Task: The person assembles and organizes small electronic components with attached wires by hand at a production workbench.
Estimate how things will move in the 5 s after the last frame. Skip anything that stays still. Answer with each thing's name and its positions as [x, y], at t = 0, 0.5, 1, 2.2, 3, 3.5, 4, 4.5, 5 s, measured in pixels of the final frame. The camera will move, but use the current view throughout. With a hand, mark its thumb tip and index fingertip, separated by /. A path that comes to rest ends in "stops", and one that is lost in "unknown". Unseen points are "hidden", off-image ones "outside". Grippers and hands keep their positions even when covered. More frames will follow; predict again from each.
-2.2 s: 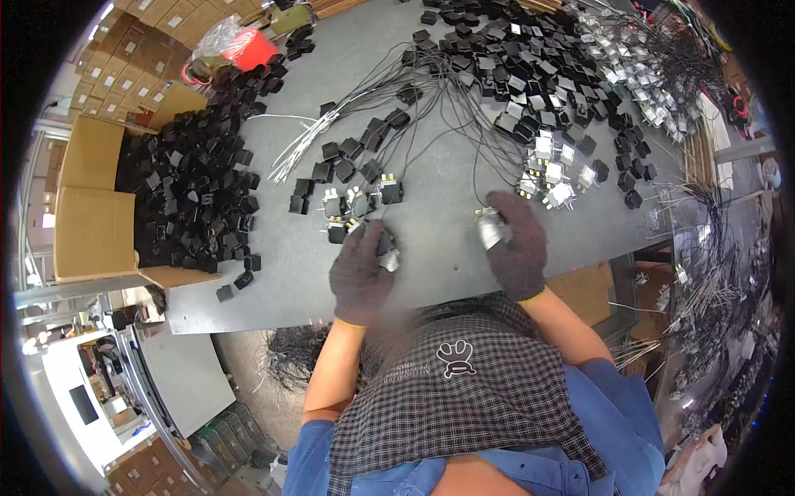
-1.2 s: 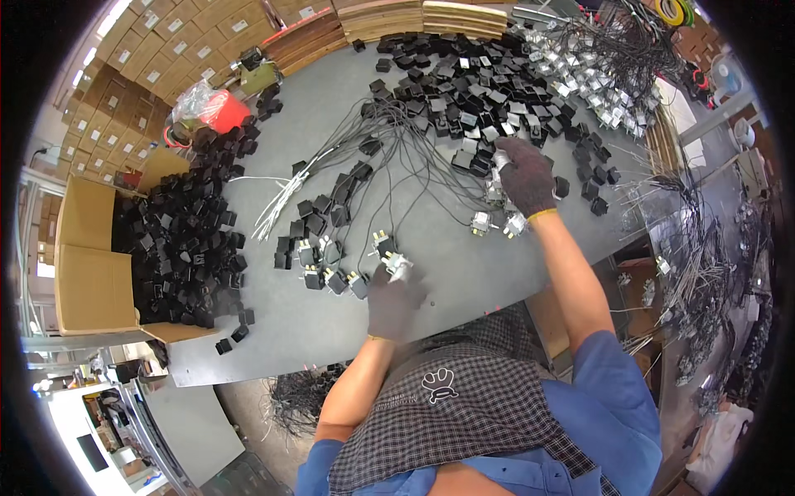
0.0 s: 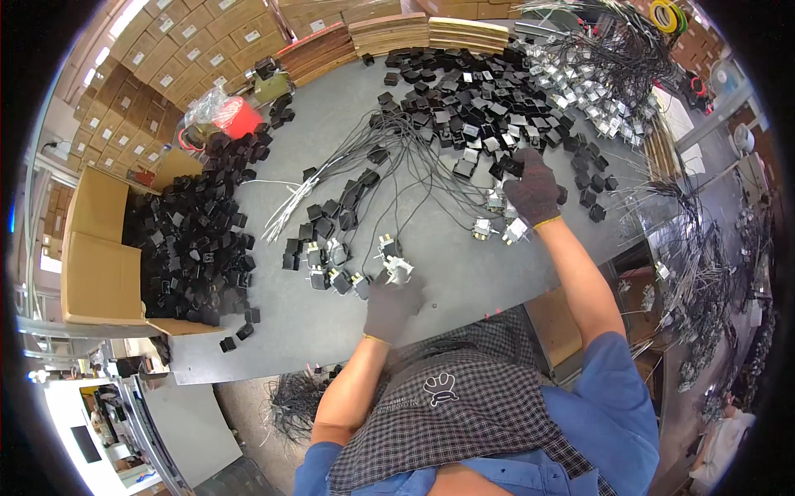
black plastic cover: [513, 166] [516, 158] [524, 155] [503, 194] [427, 269] [423, 273] hidden hidden hidden
left hand: [402, 274]/[408, 275] [406, 274]/[411, 273] [408, 276]/[408, 270] [406, 276]/[415, 275] [410, 288]/[411, 284] [407, 280]/[411, 268] [402, 279]/[406, 264] [401, 293]/[392, 262] [403, 299]/[400, 266]
right hand: [510, 178]/[515, 154] [517, 170]/[518, 149] [524, 166]/[529, 152] [508, 208]/[497, 183] [427, 288]/[421, 253] [428, 260]/[422, 280] [423, 268]/[414, 272] [409, 275]/[402, 277] [389, 245]/[381, 277]

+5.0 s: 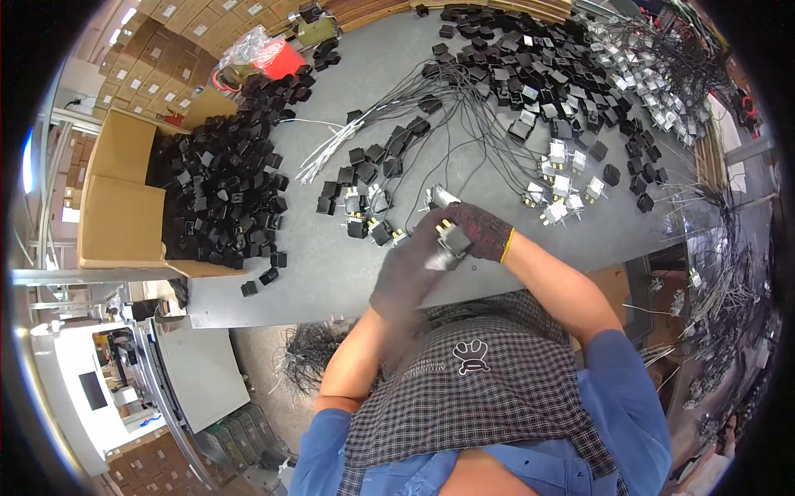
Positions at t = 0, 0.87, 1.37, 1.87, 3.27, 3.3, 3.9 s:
white wired component with brass prongs: [452, 238] [404, 242] hidden hidden [390, 212] stops
wired component with black cover: [435, 198] [443, 237] [438, 205] stops
white wired component with brass prongs: [534, 195] [534, 195] [534, 195] [534, 195] [421, 233] [422, 233] [434, 239]
black plastic cover: hidden hidden hidden hidden [497, 193] [497, 193] [460, 198]
left hand: [445, 256]/[446, 220] [401, 252]/[393, 224] [430, 236]/[429, 212] [392, 219]/[387, 192] [410, 225]/[417, 218] [408, 226]/[418, 220] [427, 238]/[436, 236]
right hand: [436, 197]/[423, 229] [430, 210]/[422, 229] [506, 188]/[502, 168] [519, 134]/[519, 122] [491, 207]/[503, 181] [494, 206]/[507, 181] [498, 216]/[498, 195]

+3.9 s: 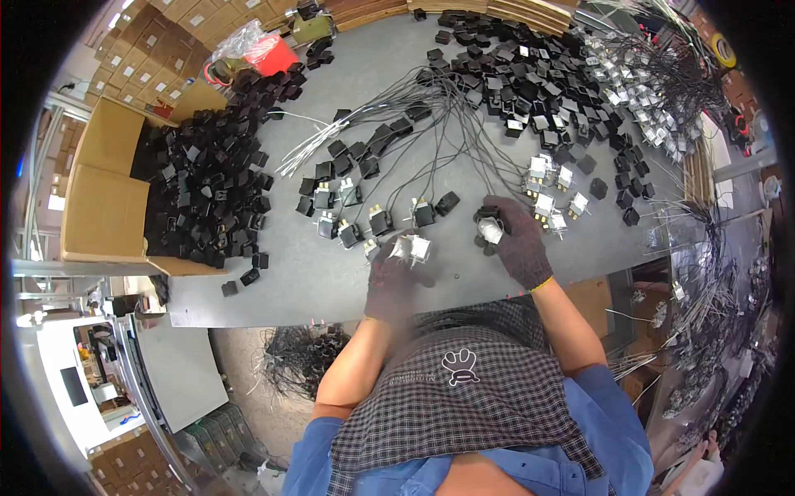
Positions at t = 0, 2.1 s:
left hand: [410, 245]/[419, 244] [418, 264]/[402, 231]
right hand: [483, 226]/[484, 204] [401, 246]/[395, 231]

